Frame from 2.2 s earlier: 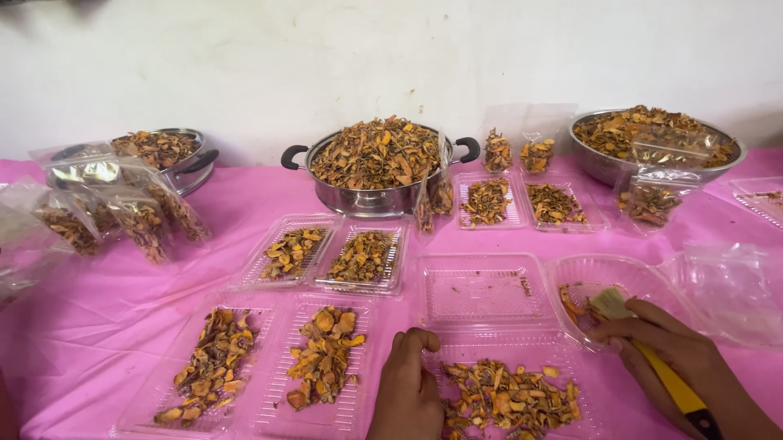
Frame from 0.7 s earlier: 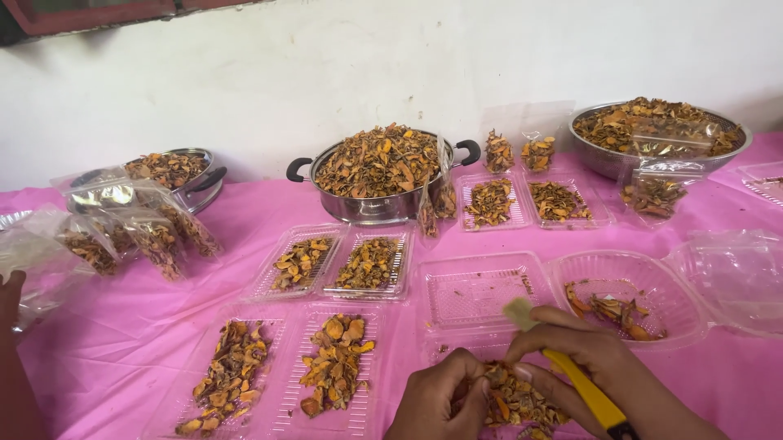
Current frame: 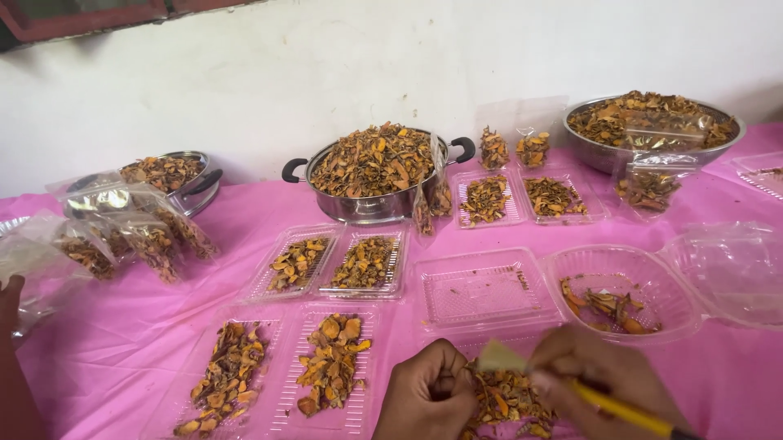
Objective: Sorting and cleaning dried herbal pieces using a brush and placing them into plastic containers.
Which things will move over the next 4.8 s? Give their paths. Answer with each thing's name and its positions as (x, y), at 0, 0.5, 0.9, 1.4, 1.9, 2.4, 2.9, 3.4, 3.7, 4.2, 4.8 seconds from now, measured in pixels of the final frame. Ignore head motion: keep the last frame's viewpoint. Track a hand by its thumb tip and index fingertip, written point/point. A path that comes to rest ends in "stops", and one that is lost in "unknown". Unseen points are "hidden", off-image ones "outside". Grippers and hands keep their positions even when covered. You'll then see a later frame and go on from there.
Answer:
yellow-handled paintbrush: (585, 391) (545, 402) (520, 374) (531, 364) (542, 382) (534, 370) (622, 321) (563, 384) (557, 379) (557, 388) (553, 382)
left hand: (470, 383)/(458, 395) (469, 384)/(462, 391) (468, 378)/(463, 392) (491, 361)/(495, 378) (479, 362)/(471, 381) (489, 377)/(487, 392) (442, 371)/(451, 361) (434, 391)/(451, 369) (439, 391)/(454, 372) (466, 395)/(472, 386) (495, 394)/(496, 392)
right hand: (539, 391)/(533, 383) (528, 386)/(525, 384) (489, 383)/(482, 370) (503, 397)/(502, 382) (530, 390)/(522, 390) (502, 376)/(498, 370) (591, 303)/(567, 277) (525, 424)/(506, 389) (521, 395)/(518, 396) (524, 400)/(511, 395) (513, 385)/(507, 388)

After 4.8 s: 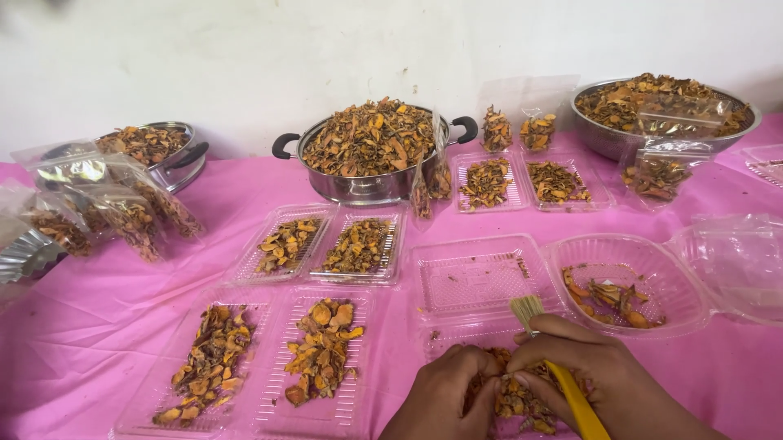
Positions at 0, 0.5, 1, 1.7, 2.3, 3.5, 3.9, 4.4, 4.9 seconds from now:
yellow-handled paintbrush: (560, 373) (538, 400) (579, 372) (557, 357) (590, 377) (612, 350) (702, 349) (681, 334) (512, 392)
round clear plastic clamshell container: (673, 277) (673, 277) (673, 277) (673, 277) (673, 277) (673, 277) (684, 278) (658, 260) (664, 258)
left hand: (496, 382)/(497, 380) (478, 362)/(469, 380) (473, 368)/(474, 380) (486, 357)/(480, 373) (478, 349)/(475, 370) (438, 371)/(452, 358) (430, 378)/(451, 355) (429, 378)/(449, 362) (426, 379)/(446, 355)
right hand: (517, 374)/(510, 377) (540, 414)/(526, 389) (541, 366)/(531, 354) (529, 397)/(522, 341) (546, 362)/(535, 352) (581, 345)/(557, 325) (653, 332)/(637, 308) (633, 331)/(609, 310) (470, 421)/(462, 421)

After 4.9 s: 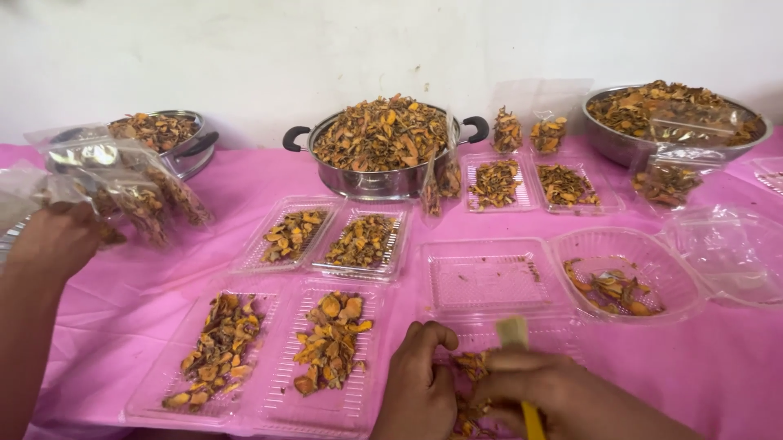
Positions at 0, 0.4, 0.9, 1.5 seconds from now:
yellow-handled paintbrush: (524, 389) (521, 383) (572, 371) (622, 380)
left hand: (434, 374)/(455, 351) (442, 361)/(456, 352) (509, 364)/(510, 377) (498, 355)/(495, 372)
right hand: (481, 415)/(473, 416) (484, 403)/(476, 401) (544, 401)/(520, 364) (593, 368)/(588, 348)

